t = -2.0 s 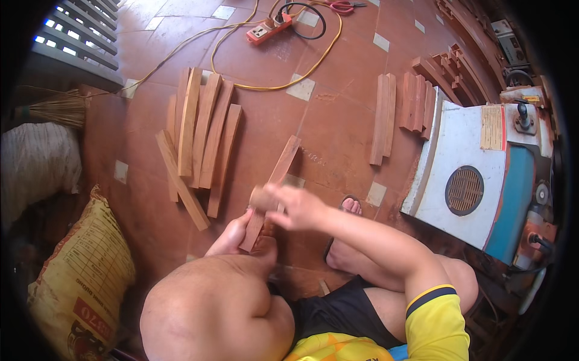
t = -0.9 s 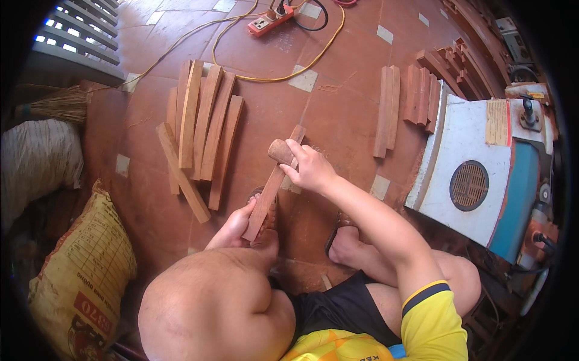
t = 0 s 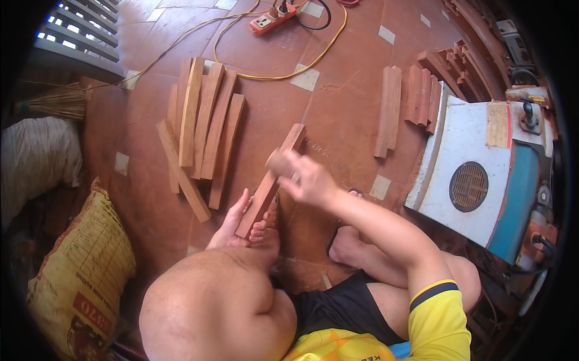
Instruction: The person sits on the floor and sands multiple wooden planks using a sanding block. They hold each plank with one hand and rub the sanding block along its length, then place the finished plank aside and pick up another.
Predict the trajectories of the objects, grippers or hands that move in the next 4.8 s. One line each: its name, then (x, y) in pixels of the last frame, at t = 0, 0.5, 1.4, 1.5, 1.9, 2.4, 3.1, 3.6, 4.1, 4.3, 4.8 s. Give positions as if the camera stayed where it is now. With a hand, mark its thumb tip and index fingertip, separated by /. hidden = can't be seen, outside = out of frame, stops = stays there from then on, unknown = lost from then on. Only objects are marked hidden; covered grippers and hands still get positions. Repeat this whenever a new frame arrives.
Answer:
brown sanding block: (281, 165) (275, 180) (268, 193) (263, 206) (268, 204) (267, 206) (312, 122) (312, 126) (287, 146) (272, 178) (286, 146)
right hand: (280, 183)/(286, 152) (276, 198)/(278, 164) (269, 211)/(267, 176) (270, 224)/(260, 191) (272, 222)/(266, 188) (273, 221)/(265, 188) (307, 129)/(320, 114) (306, 137)/(317, 119) (285, 159)/(294, 132) (277, 195)/(273, 163) (286, 162)/(290, 135)

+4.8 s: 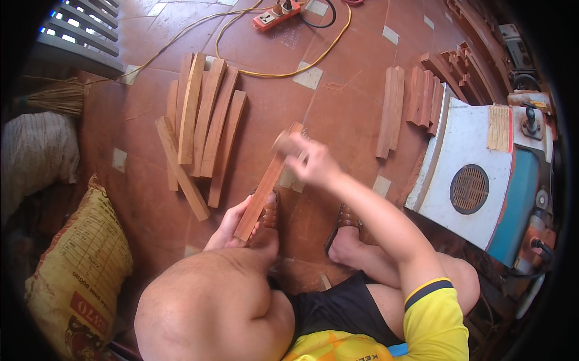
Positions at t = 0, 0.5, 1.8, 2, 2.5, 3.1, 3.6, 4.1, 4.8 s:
brown sanding block: (289, 145) (305, 128) (265, 174) (277, 151) (268, 175) (248, 231) (256, 218) (273, 179) (284, 164)
right hand: (288, 161)/(293, 134) (299, 136)/(310, 117) (267, 191)/(269, 162) (275, 167)/(283, 141) (267, 193)/(272, 163) (258, 239)/(250, 207) (265, 234)/(255, 199) (276, 195)/(276, 162) (281, 179)/(289, 150)

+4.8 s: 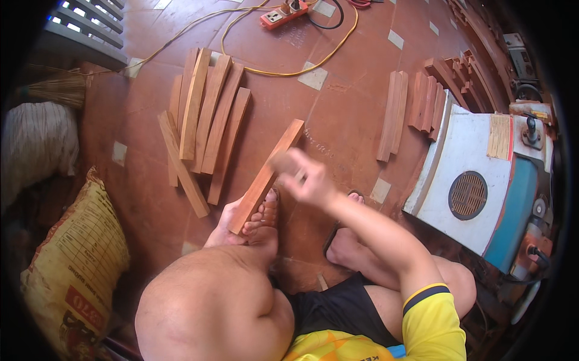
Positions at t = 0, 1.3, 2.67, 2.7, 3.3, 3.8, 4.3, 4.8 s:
brown sanding block: (285, 163) (272, 161) (289, 157) (289, 156) (297, 149) (285, 159) (267, 185) (259, 204)
right hand: (282, 179)/(290, 149) (271, 179)/(275, 149) (293, 153)/(286, 144) (296, 149)/(288, 140) (303, 140)/(294, 147) (276, 173)/(286, 145) (265, 202)/(269, 169) (259, 219)/(255, 182)

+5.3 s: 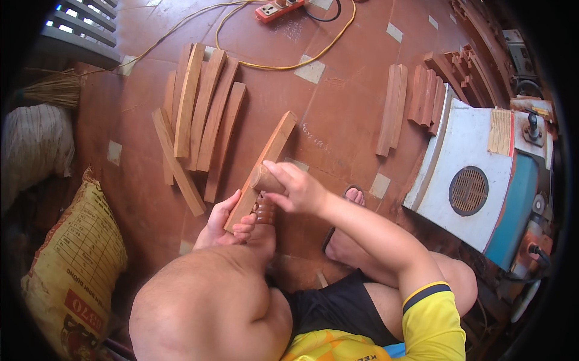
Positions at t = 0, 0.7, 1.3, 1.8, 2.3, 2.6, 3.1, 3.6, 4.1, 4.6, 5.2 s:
wooden plank: (260, 171) (266, 172) (265, 173) (270, 175) (271, 174) (271, 174) (268, 173) (269, 174) stops
brown sanding block: (268, 180) (295, 123) (268, 178) (273, 185) (271, 190) (289, 134) (297, 145) (272, 181) (269, 192) (267, 194) (291, 145)
left hand: (236, 191)/(255, 201) (241, 188)/(259, 201) (245, 192)/(264, 202) (250, 195)/(266, 200) (250, 194)/(266, 202) (250, 191)/(267, 199) (244, 190)/(264, 200) (248, 194)/(265, 200) (250, 196)/(265, 202) (249, 194)/(265, 203) (246, 188)/(267, 202)
right hand: (267, 196)/(266, 161) (288, 134)/(301, 111) (269, 199)/(263, 164) (275, 204)/(265, 171) (276, 207)/(264, 175) (285, 149)/(288, 121) (293, 161)/(298, 131) (271, 201)/(265, 167) (272, 209)/(262, 176) (270, 213)/(261, 181) (287, 159)/(295, 130)

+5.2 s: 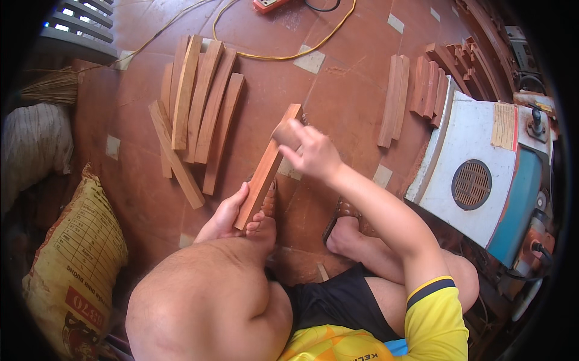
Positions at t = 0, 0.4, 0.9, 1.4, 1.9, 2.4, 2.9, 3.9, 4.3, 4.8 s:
brown sanding block: (287, 136) (275, 157) (301, 117) (301, 118) (301, 118) (305, 119) (293, 128) (294, 140) (302, 132) (296, 144)
left hand: (243, 181)/(264, 195) (245, 183)/(265, 201) (247, 186)/(266, 195) (247, 185)/(266, 194) (247, 180)/(266, 196) (248, 182)/(266, 200) (246, 184)/(260, 203) (265, 197)/(247, 199) (253, 207)/(240, 198) (256, 207)/(242, 197)
right hand: (283, 151)/(291, 121) (274, 172)/(274, 146) (296, 128)/(304, 109) (294, 130)/(300, 111) (296, 128)/(304, 109) (298, 133)/(306, 110) (285, 145)/(291, 117) (288, 155)/(297, 125) (297, 145)/(309, 118) (291, 160)/(298, 130)

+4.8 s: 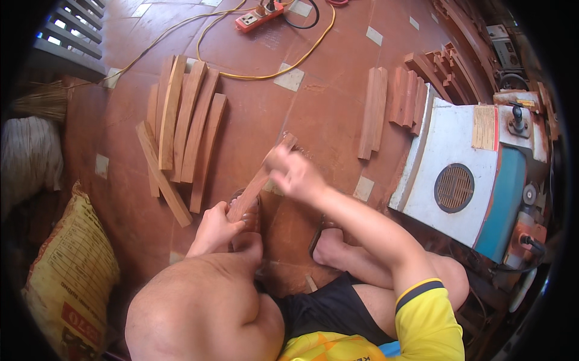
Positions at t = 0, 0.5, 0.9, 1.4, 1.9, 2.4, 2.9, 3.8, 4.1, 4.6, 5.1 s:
wooden plank: (259, 180) (258, 183) (258, 182) (252, 181) (251, 176) (204, 94) (257, 61) (280, 139) (282, 135) (271, 147) (270, 144)
brown sanding block: (278, 161) (256, 193) (272, 157) (261, 178) (292, 148) (398, 133) (374, 153) (329, 181) (313, 194) stops
left hand: (241, 223)/(228, 214) (242, 226)/(230, 217) (241, 225)/(229, 215) (227, 217)/(218, 208) (211, 198)/(210, 197) (128, 152)/(114, 144) (209, 95)/(192, 75) (262, 184)/(250, 179) (257, 184)/(246, 177) (251, 194)/(240, 186) (247, 189)/(238, 181)
right hand: (273, 176)/(279, 148) (258, 207)/(253, 176) (267, 173)/(270, 146) (259, 195)/(259, 165) (293, 158)/(299, 143) (405, 150)/(400, 129) (382, 169)/(370, 143) (328, 189)/(329, 171) (311, 201)/(311, 186) stops

